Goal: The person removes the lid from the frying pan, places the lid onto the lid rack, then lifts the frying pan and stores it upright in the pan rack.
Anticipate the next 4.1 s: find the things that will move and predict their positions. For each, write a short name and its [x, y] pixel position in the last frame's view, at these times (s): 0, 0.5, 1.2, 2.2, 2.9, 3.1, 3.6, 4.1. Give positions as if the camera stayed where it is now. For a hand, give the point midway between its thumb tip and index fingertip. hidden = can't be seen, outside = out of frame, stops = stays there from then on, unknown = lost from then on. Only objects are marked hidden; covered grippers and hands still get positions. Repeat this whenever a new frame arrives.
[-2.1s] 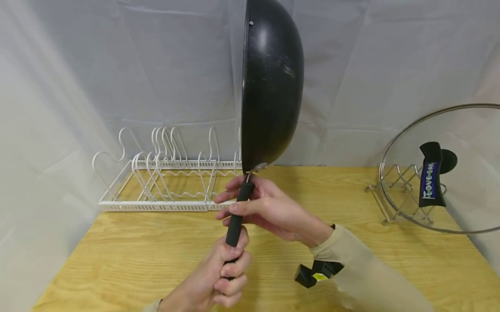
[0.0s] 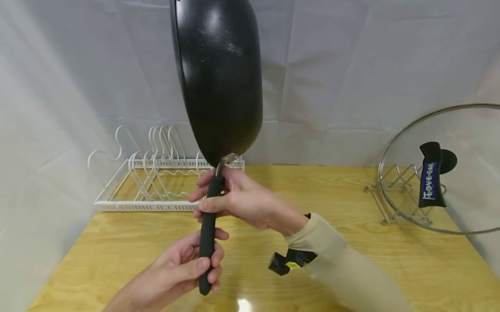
black frying pan: [221, 91] [201, 98] [197, 106] [195, 116] [194, 119] [194, 120] [194, 124] [194, 132]
left hand: [213, 243] [199, 251] [193, 249] [189, 255] [179, 258] stops
right hand: [194, 193] [180, 200] [175, 204] [173, 209] [166, 210] stops

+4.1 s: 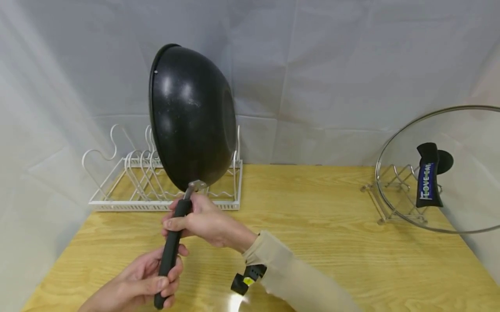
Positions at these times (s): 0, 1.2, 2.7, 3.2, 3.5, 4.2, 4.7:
black frying pan: [192, 131] [198, 141] [203, 149] stops
right hand: [163, 214] [167, 217] [170, 222] [170, 219] [170, 219] [171, 220] [175, 218]

